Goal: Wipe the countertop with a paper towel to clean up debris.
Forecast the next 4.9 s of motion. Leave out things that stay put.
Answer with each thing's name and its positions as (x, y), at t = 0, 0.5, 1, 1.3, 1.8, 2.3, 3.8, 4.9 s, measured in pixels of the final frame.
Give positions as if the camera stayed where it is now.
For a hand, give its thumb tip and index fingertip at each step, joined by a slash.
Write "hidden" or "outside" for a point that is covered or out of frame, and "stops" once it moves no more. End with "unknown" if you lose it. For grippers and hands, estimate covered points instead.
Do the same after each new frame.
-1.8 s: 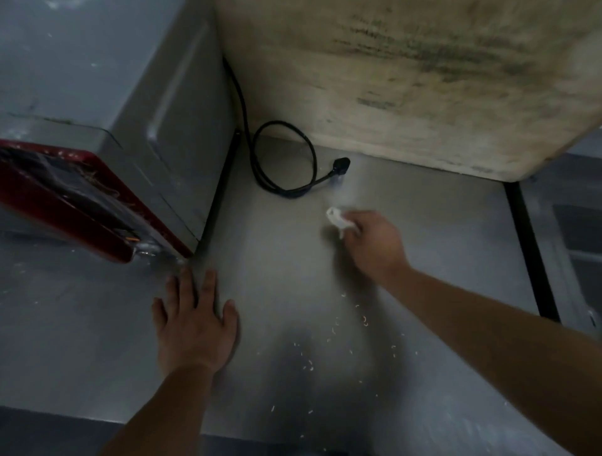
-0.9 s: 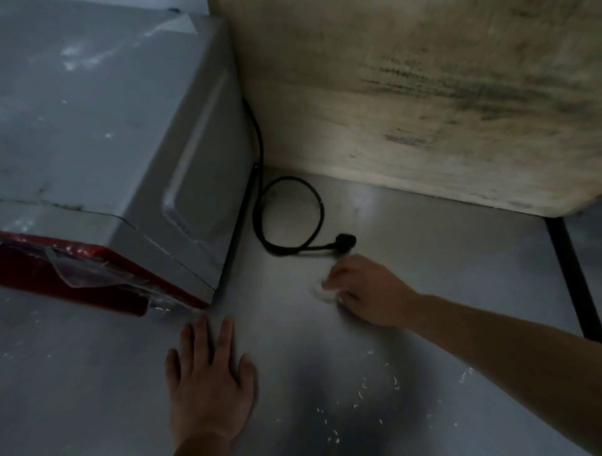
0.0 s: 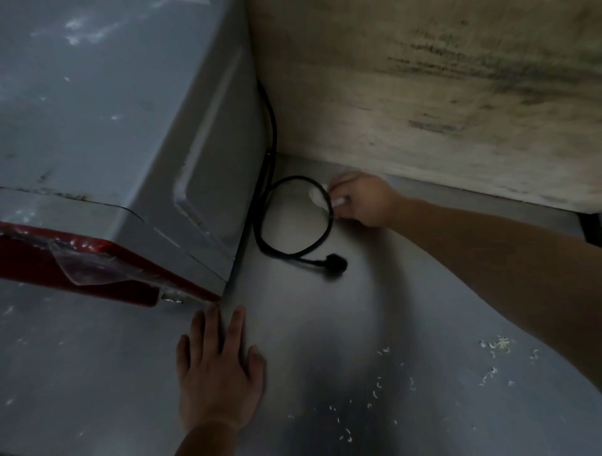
crumpled white paper towel: (322, 197) (356, 195) (335, 245) (350, 348) (391, 246) (385, 339) (497, 319) (456, 434)
left hand: (252, 352)/(235, 312) (251, 351)/(235, 311) (249, 346)/(234, 308) (251, 347)/(234, 307) (250, 348)/(233, 306) (250, 344)/(234, 306) (405, 324)/(394, 303) (429, 366)/(408, 314)
right hand: (333, 214)/(334, 208) (370, 187)/(364, 186) (355, 259)/(342, 243) (370, 358)/(356, 341) (400, 255)/(398, 246) (407, 351)/(390, 332) (516, 342)/(502, 321) (481, 450)/(463, 423)

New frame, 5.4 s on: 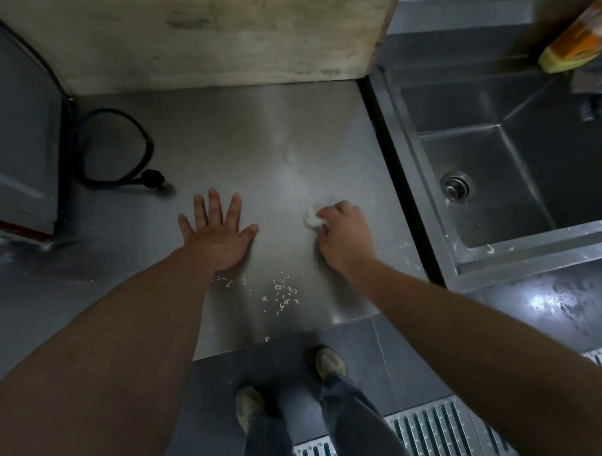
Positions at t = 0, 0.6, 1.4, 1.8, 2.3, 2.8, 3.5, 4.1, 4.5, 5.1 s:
crumpled white paper towel: (313, 217) (399, 235) (389, 265) (305, 275) (262, 235) (65, 282) outside outside outside outside
left hand: (255, 225)/(235, 196) (258, 226)/(237, 199) (258, 228)/(237, 200) (242, 236)/(234, 197) (93, 283)/(94, 286) outside outside outside outside outside
right hand: (328, 229)/(322, 217) (408, 251)/(407, 242) (394, 287)/(398, 279) (313, 287)/(311, 276) (270, 243)/(272, 232) (74, 282)/(88, 264) outside outside outside outside

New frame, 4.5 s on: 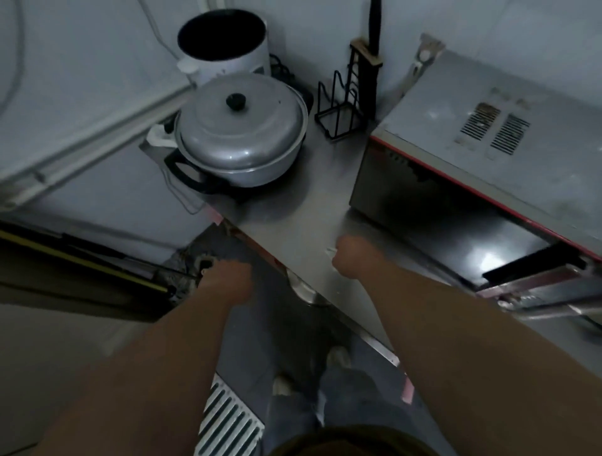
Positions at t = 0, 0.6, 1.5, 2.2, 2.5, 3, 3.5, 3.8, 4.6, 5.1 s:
crumpled white paper towel: (331, 251) (325, 201) (365, 127) (314, 169) (324, 164) (358, 156) (313, 179) (329, 149) (325, 163) (288, 216)
left hand: (245, 277)/(242, 277) (291, 219)/(287, 214) (278, 215)/(280, 201) (278, 213)/(282, 195) (278, 213)/(281, 195) (279, 210)/(282, 193) (281, 214)/(282, 195) (284, 213)/(285, 189) (269, 209)/(270, 204) (273, 222)/(280, 199)
right hand: (337, 253)/(343, 249) (321, 196)/(325, 198) (368, 132)/(373, 133) (317, 176)/(319, 173) (330, 172)/(333, 166) (366, 157)/(370, 158) (316, 183)/(322, 175) (330, 154)/(332, 150) (329, 172)/(329, 165) (293, 229)/(292, 221)

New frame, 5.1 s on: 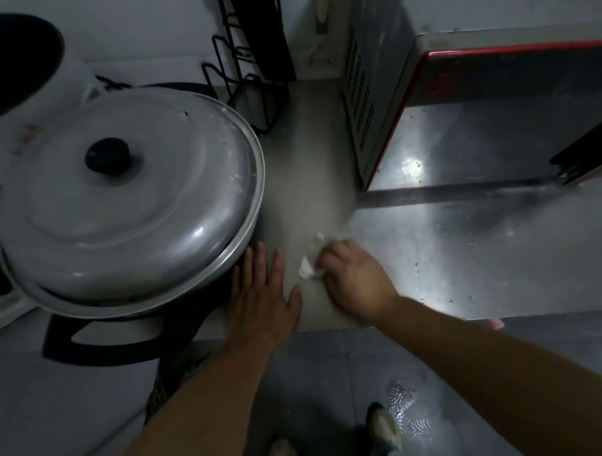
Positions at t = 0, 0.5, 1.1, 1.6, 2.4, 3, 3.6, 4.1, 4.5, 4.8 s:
crumpled white paper towel: (310, 263) (346, 197) (418, 276) (341, 234) (350, 270) (388, 238) (359, 239) (334, 244) (350, 217) (285, 248)
left hand: (296, 287)/(275, 250) (337, 268)/(323, 233) (337, 255)/(319, 221) (317, 251)/(307, 234) (323, 256)/(295, 227) (312, 252)/(301, 225) (293, 258)/(296, 254) (292, 258)/(271, 240) (309, 266)/(272, 233) (309, 272)/(273, 239)
right hand: (333, 274)/(322, 265) (363, 201)/(354, 189) (430, 282)/(419, 275) (350, 241)/(347, 232) (359, 283)/(356, 276) (397, 247)/(392, 236) (369, 249)/(364, 240) (342, 248)/(337, 239) (361, 228)/(355, 216) (302, 248)/(290, 237)

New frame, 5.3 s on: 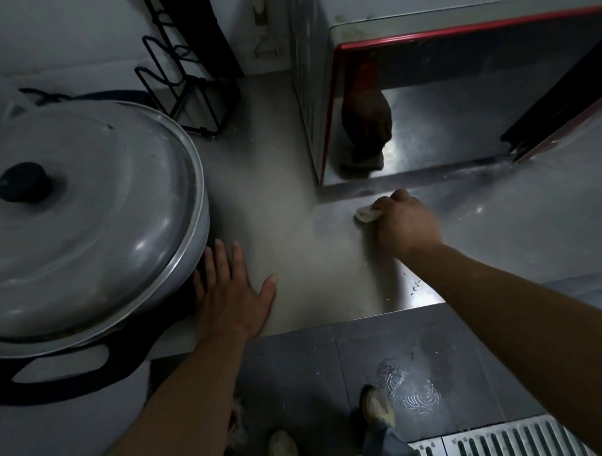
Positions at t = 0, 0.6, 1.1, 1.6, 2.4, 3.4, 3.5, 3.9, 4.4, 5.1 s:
crumpled white paper towel: (368, 213) (422, 223) (336, 207) (448, 172) (318, 202) (358, 217) (377, 211) (445, 203) (302, 315) (430, 226)
left hand: (270, 275)/(231, 241) (319, 251)/(298, 219) (353, 247)/(332, 213) (345, 242)/(322, 209) (346, 241)/(322, 210) (344, 245)/(321, 211) (343, 246)/(321, 212) (341, 246)/(322, 212) (297, 260)/(285, 227) (360, 256)/(337, 225)
right hand: (382, 219)/(375, 207) (432, 234)/(434, 229) (351, 211)/(347, 201) (449, 176)/(457, 176) (334, 217)/(337, 214) (367, 233)/(366, 223) (384, 223)/(385, 215) (449, 215)/(453, 206) (316, 337)/(314, 324) (441, 242)/(439, 230)

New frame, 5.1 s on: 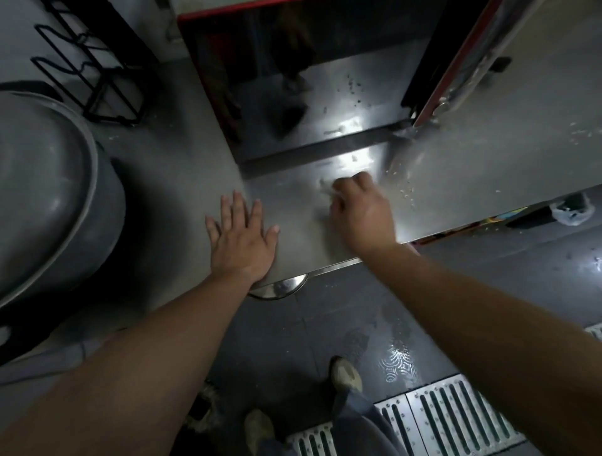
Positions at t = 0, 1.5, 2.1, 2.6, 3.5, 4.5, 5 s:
crumpled white paper towel: (328, 188) (364, 151) (332, 145) (441, 128) (419, 130) (440, 125) (468, 123)
left hand: (274, 224)/(254, 198) (278, 209)/(255, 183) (286, 205)/(262, 188) (372, 170)/(340, 151) (398, 172)/(374, 149) (395, 169)/(375, 144) (383, 171)/(375, 144)
right hand: (338, 202)/(338, 191) (369, 159)/(369, 154) (339, 150)/(335, 145) (448, 136)/(445, 134) (420, 145)/(417, 127) (436, 144)/(434, 131) (473, 144)/(471, 127)

